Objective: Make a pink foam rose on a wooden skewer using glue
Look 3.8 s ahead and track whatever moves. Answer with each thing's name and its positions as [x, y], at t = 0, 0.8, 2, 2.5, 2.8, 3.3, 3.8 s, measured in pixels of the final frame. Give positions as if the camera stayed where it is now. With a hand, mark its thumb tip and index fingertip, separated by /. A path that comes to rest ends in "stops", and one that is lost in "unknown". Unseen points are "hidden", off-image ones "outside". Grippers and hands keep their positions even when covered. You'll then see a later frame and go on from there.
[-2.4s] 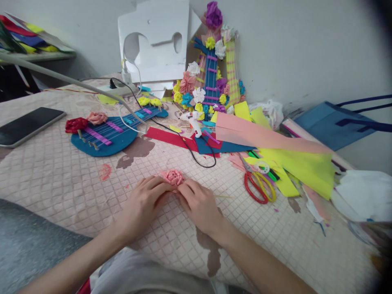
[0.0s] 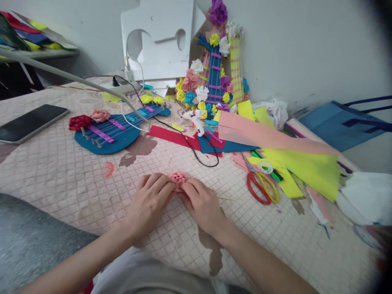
pink foam rose: [178, 179] [179, 181] [175, 183] [171, 181] stops
wooden skewer: [219, 198] [221, 200] [197, 200] [230, 157] [217, 159] stops
white hot glue gun: [196, 119] [196, 119] [196, 119] [196, 119] [196, 119] [195, 113] [222, 172]
left hand: [173, 191]/[176, 192] [174, 191]/[178, 190] [169, 193]/[174, 192] [164, 191]/[171, 191] [161, 192]/[169, 193] [161, 190]/[167, 191] [160, 190]/[165, 191]
right hand: [184, 191]/[181, 192] [185, 192]/[181, 195] [211, 206]/[206, 207] [232, 163]/[230, 162] [215, 144]/[215, 139] [193, 121]/[197, 123] [213, 184]/[215, 184]

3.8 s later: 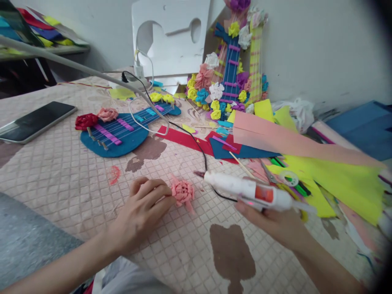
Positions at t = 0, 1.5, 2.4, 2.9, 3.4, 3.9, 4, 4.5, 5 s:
pink foam rose: [183, 192] [182, 190] [182, 192] [184, 186] [186, 183] [189, 181] stops
white hot glue gun: [251, 192] [216, 217] [220, 223] [239, 190] [234, 160] [229, 140] [231, 135] [212, 116] [206, 117]
left hand: [171, 203]/[176, 204] [170, 203]/[177, 203] [171, 203]/[177, 203] [175, 198]/[180, 197] [182, 189]/[184, 173] [185, 187]/[187, 175] stops
right hand: [235, 202]/[236, 202] [221, 226]/[224, 227] [225, 230]/[224, 230] [232, 202]/[232, 199] [228, 172]/[231, 179] [222, 150]/[229, 163] [223, 144]/[228, 156] [207, 124]/[207, 125] [205, 128]/[210, 120]

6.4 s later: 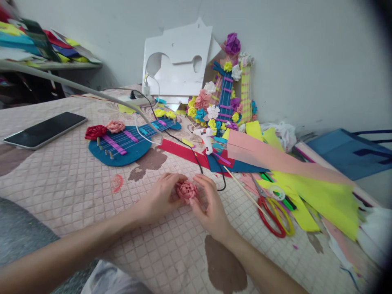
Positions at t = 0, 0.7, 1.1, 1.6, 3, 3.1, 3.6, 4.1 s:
pink foam rose: [187, 191] [191, 189] [190, 184] [192, 171] [194, 187] [194, 187] [190, 195] [185, 195]
left hand: [186, 199]/[188, 183] [189, 196]/[195, 176] [188, 192]/[194, 171] [189, 178]/[196, 163] [189, 193]/[201, 174] [188, 195]/[201, 175] [182, 203]/[199, 183] [179, 204]/[194, 187]
right hand: [194, 200]/[194, 178] [214, 200]/[211, 187] [215, 196]/[211, 187] [216, 194]/[210, 203] [211, 196]/[210, 204] [211, 197]/[209, 204] [207, 190]/[199, 192] [192, 195]/[191, 199]

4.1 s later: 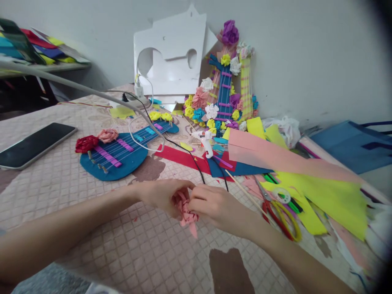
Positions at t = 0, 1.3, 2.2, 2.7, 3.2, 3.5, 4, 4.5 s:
pink foam rose: [186, 210] [188, 212] [185, 198] [186, 198] [187, 194] stops
wooden skewer: [247, 194] [247, 194] [247, 194] [247, 194] [247, 194] [247, 194] [244, 188] [241, 186]
left hand: [180, 220]/[195, 199] [178, 223]/[196, 198] [181, 208]/[193, 186] [181, 205]/[195, 185] [185, 202]/[195, 183] [181, 201]/[193, 183] [180, 200]/[195, 182] [182, 199]/[195, 186]
right hand: [193, 210]/[192, 214] [217, 178]/[217, 182] [220, 186]/[220, 200] [198, 200]/[200, 197] [223, 185]/[220, 184] [247, 185]/[246, 183] [243, 189]/[244, 191] [244, 191]/[242, 192]

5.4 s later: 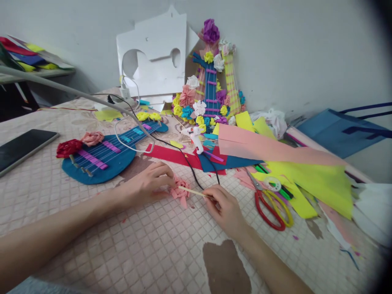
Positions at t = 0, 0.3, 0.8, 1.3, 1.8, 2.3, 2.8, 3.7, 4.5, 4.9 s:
wooden skewer: [199, 194] [199, 195] [197, 197] [197, 203] [199, 206] [199, 207] [201, 207] [214, 208] [206, 212] [204, 214]
left hand: [172, 192]/[175, 190] [173, 191]/[175, 193] [172, 191]/[177, 190] [178, 207]/[184, 203] [182, 203]/[184, 204] [183, 204]/[186, 204] [177, 204]/[184, 202] [176, 208]/[182, 208] [175, 210]/[185, 207] [175, 207]/[181, 208]
right hand: [207, 198]/[202, 197] [206, 199]/[201, 198] [205, 201]/[200, 201] [202, 203]/[197, 205] [198, 204]/[194, 207] [195, 206]/[192, 207] [195, 206]/[193, 207] [204, 206]/[200, 207] [196, 209]/[193, 210] [194, 210]/[191, 213]

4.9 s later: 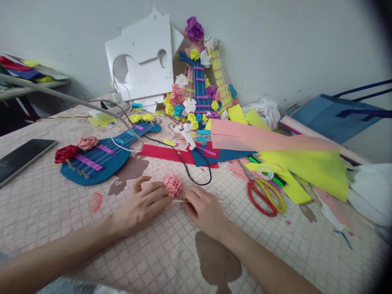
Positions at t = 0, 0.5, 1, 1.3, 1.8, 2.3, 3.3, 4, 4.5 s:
wooden skewer: [186, 202] [186, 199] [191, 196] [191, 196] [188, 199] [188, 198] [194, 196] stops
right hand: [186, 203]/[183, 205] [187, 201]/[185, 203] [192, 198]/[190, 200] [191, 199]/[189, 201] [188, 200]/[186, 203] [187, 200]/[184, 201] [172, 196]/[172, 198] [173, 197]/[171, 198] [173, 197]/[170, 194]

